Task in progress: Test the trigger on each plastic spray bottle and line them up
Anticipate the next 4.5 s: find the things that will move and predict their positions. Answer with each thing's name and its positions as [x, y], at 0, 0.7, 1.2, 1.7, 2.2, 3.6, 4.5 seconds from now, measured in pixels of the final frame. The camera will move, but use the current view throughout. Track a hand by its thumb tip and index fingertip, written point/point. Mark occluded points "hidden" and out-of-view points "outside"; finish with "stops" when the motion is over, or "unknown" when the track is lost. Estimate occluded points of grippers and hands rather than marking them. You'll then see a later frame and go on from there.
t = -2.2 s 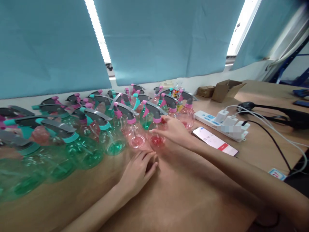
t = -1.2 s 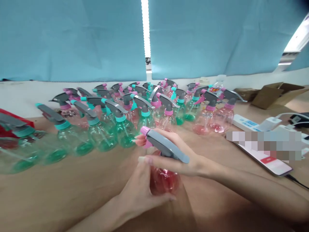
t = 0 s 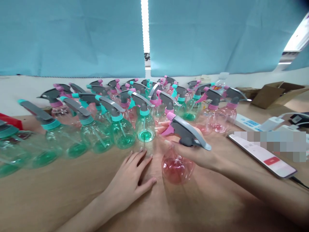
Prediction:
pink spray bottle with grey head: [179, 155] [180, 154] [181, 148] stops
right hand: [167, 144]/[161, 133] [175, 148]/[168, 141] [174, 142]/[164, 129] [171, 139]/[168, 137] [172, 139]/[169, 137] [174, 141]/[164, 131] [175, 143]/[161, 123]

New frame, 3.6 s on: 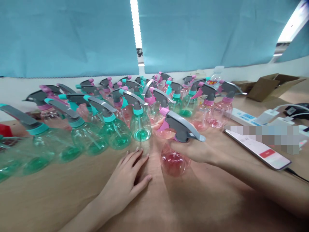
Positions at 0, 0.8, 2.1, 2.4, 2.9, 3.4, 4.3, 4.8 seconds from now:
right hand: [169, 141]/[158, 131] [169, 142]/[154, 122] unknown

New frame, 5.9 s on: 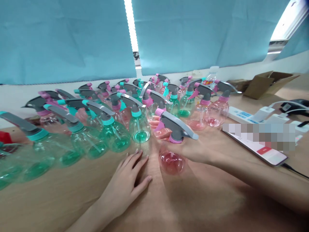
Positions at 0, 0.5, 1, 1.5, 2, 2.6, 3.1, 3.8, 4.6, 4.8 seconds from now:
pink spray bottle with grey head: [174, 148] [174, 148] [174, 148] [177, 149] [179, 152] [181, 156] [203, 122] [188, 112] [190, 109] [190, 109]
left hand: [150, 176]/[148, 158] [150, 177]/[148, 158] [150, 176]/[148, 158] [149, 176]/[148, 158] [150, 177]/[149, 158] [153, 173]/[152, 157] [180, 165]/[180, 153] [186, 161]/[187, 148] [186, 159]/[187, 150] [186, 159]/[188, 151]
right hand: [164, 143]/[153, 122] [163, 143]/[153, 125] [167, 143]/[165, 138] [170, 143]/[171, 139] unknown

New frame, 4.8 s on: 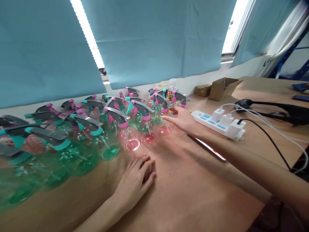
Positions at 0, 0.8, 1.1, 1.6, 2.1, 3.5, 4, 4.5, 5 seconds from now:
pink spray bottle with grey head: [164, 117] [176, 130] [161, 167] [130, 193] [105, 189] hidden hidden hidden [130, 169]
left hand: [153, 173]/[156, 164] [162, 169]/[162, 155] [167, 183]/[155, 149] [154, 214]/[144, 168] [122, 206]/[122, 174] [122, 203]/[125, 176] stops
right hand: [163, 117]/[168, 111] [169, 130]/[176, 131] [162, 172]/[158, 160] [119, 183]/[126, 175] [123, 164]/[125, 162] unknown

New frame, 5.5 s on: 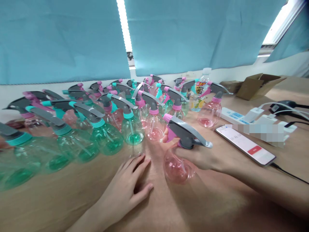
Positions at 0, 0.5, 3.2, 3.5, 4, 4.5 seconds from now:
right hand: [178, 148]/[176, 143] [172, 152]/[154, 131] [169, 149]/[166, 151] [171, 150]/[168, 150] [178, 150]/[187, 146] [174, 151]/[158, 139]

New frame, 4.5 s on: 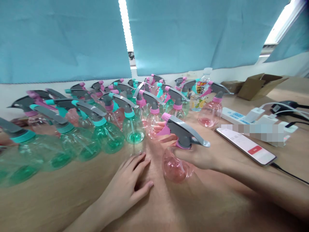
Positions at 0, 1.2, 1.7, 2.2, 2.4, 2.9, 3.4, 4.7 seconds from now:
right hand: [174, 149]/[159, 138] [171, 147]/[155, 135] [173, 147]/[173, 147] [174, 147]/[172, 146] [176, 148]/[175, 152] [172, 147]/[158, 137] [171, 148]/[157, 132] [175, 149]/[171, 143]

